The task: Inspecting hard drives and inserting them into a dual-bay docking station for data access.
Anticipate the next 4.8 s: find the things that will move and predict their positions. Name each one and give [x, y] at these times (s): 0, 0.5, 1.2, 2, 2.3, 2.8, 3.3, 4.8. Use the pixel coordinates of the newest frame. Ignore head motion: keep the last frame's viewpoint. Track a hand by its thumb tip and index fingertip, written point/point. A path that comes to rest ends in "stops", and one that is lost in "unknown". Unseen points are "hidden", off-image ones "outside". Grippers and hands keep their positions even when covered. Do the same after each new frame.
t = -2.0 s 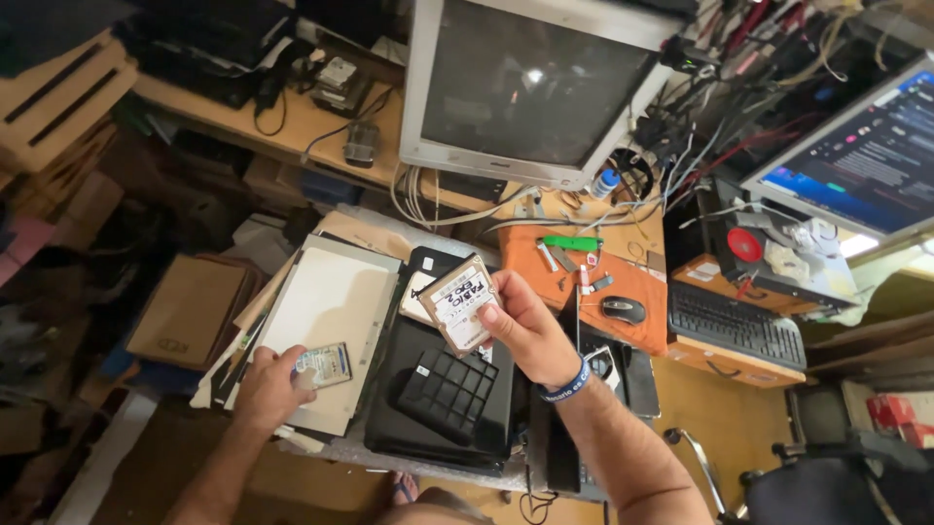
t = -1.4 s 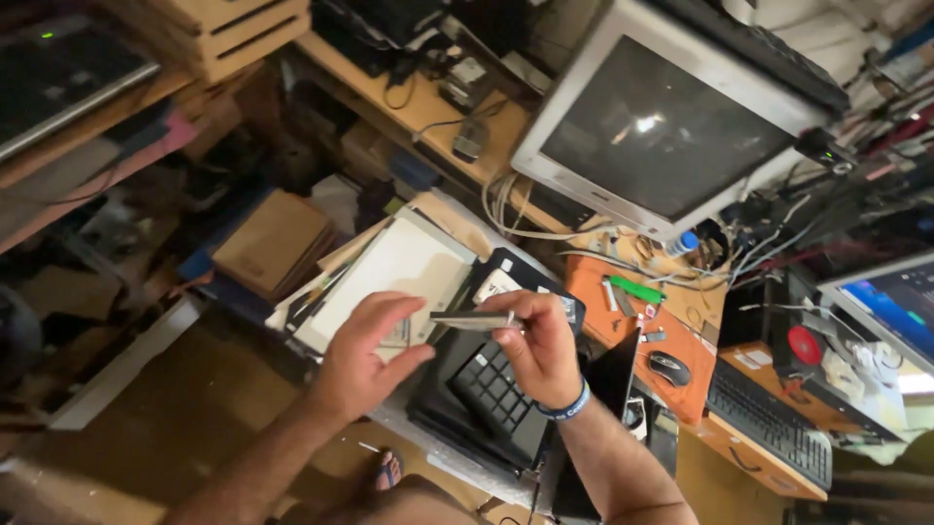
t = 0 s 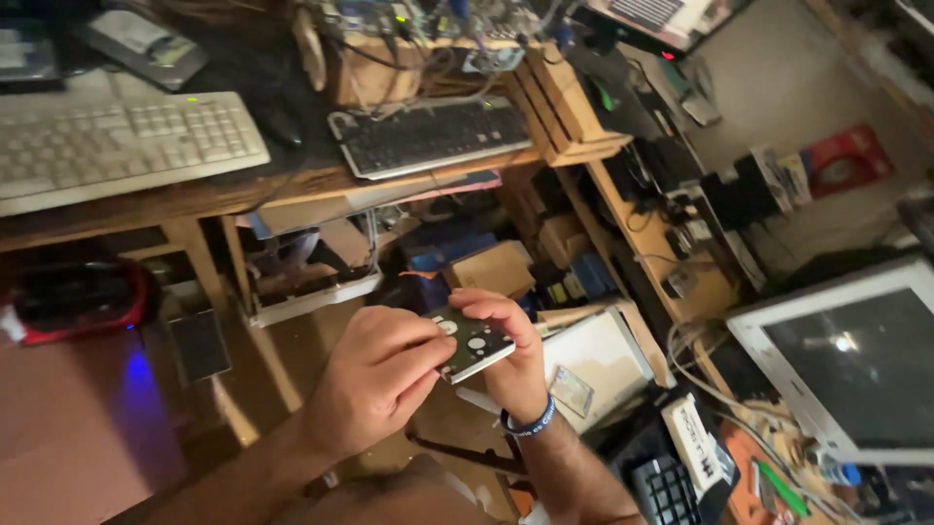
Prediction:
hard drive with handwritten white label: [470, 341] [324, 335] [146, 469] [48, 520] outside outside [40, 524] [205, 320]
left hand: [440, 357]/[451, 347] [316, 347]/[313, 337] [143, 478]/[128, 469] outside/[42, 513] outside/[31, 518] outside/[40, 523] outside/[30, 515] [112, 370]/[111, 363]
right hand: [463, 333]/[467, 316] [336, 344]/[332, 326] [221, 291]/[217, 288] [135, 258]/[140, 257] [133, 259]/[133, 258] [133, 266]/[125, 260] [131, 262]/[120, 264] [123, 276]/[155, 291]

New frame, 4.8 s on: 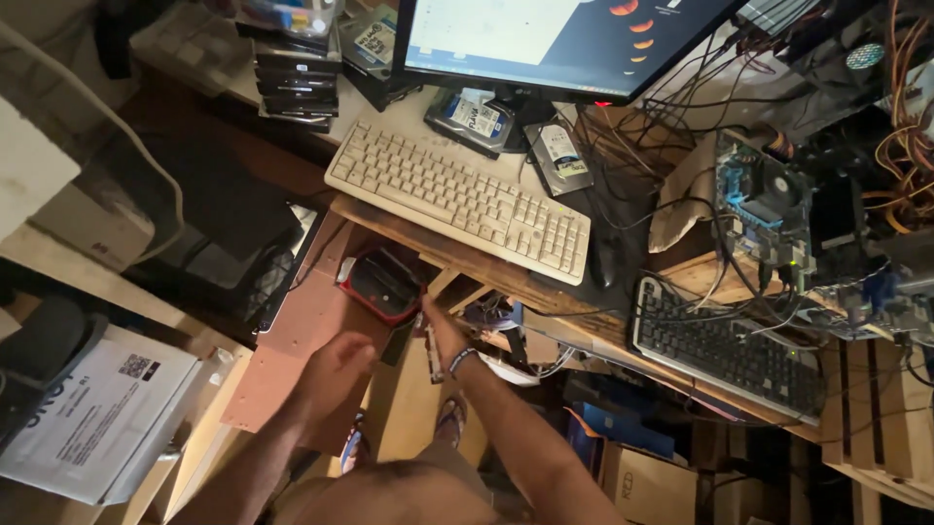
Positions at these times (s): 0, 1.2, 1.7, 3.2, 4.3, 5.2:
hard drive with handwritten white label: [433, 351] [470, 409] [485, 464] [562, 334] [564, 422] [487, 343]
red and black dual-bay docking station: [382, 284] [392, 343] [402, 343] [428, 336] [476, 335] [469, 335]
left hand: [370, 351]/[370, 341] [367, 326]/[370, 313] [356, 336]/[384, 302] [392, 316]/[413, 299] [445, 342]/[458, 308] [458, 315]/[461, 315]
right hand: [420, 287]/[421, 304] [427, 355]/[425, 332] [490, 414]/[473, 426] [600, 318]/[590, 301] [600, 444]/[607, 431] [499, 348]/[503, 325]

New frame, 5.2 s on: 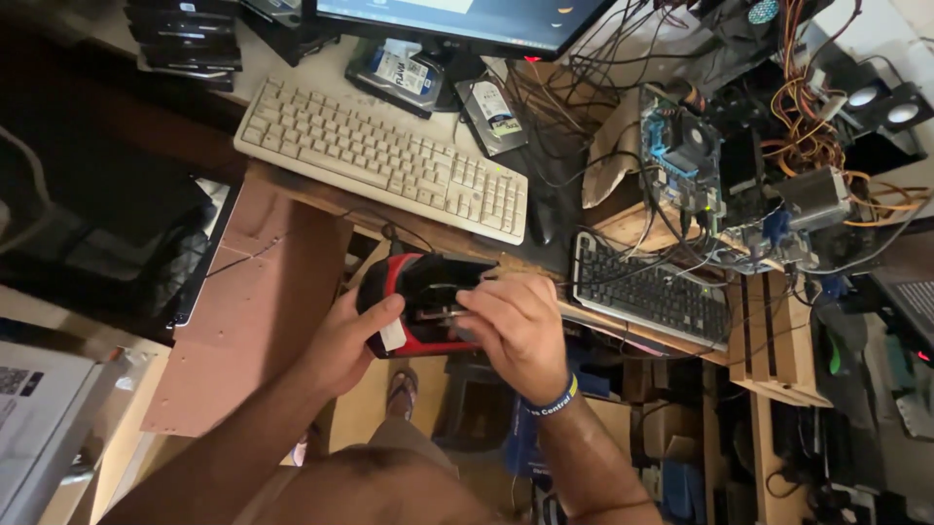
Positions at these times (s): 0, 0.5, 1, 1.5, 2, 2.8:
hard drive with handwritten white label: [445, 312] [438, 298] [435, 291] [427, 292] [421, 293] [379, 315]
red and black dual-bay docking station: [423, 306] [415, 297] [412, 296] [411, 301] [406, 300] [382, 324]
left hand: [411, 287]/[414, 286] [405, 278]/[408, 282] [401, 274]/[402, 284] [400, 277]/[398, 285] [398, 278]/[392, 286] [332, 309]/[354, 286]
right hand: [458, 315]/[460, 292] [455, 296]/[456, 272] [447, 291]/[450, 255] [437, 292]/[439, 253] [435, 292]/[440, 252] [491, 281]/[471, 261]

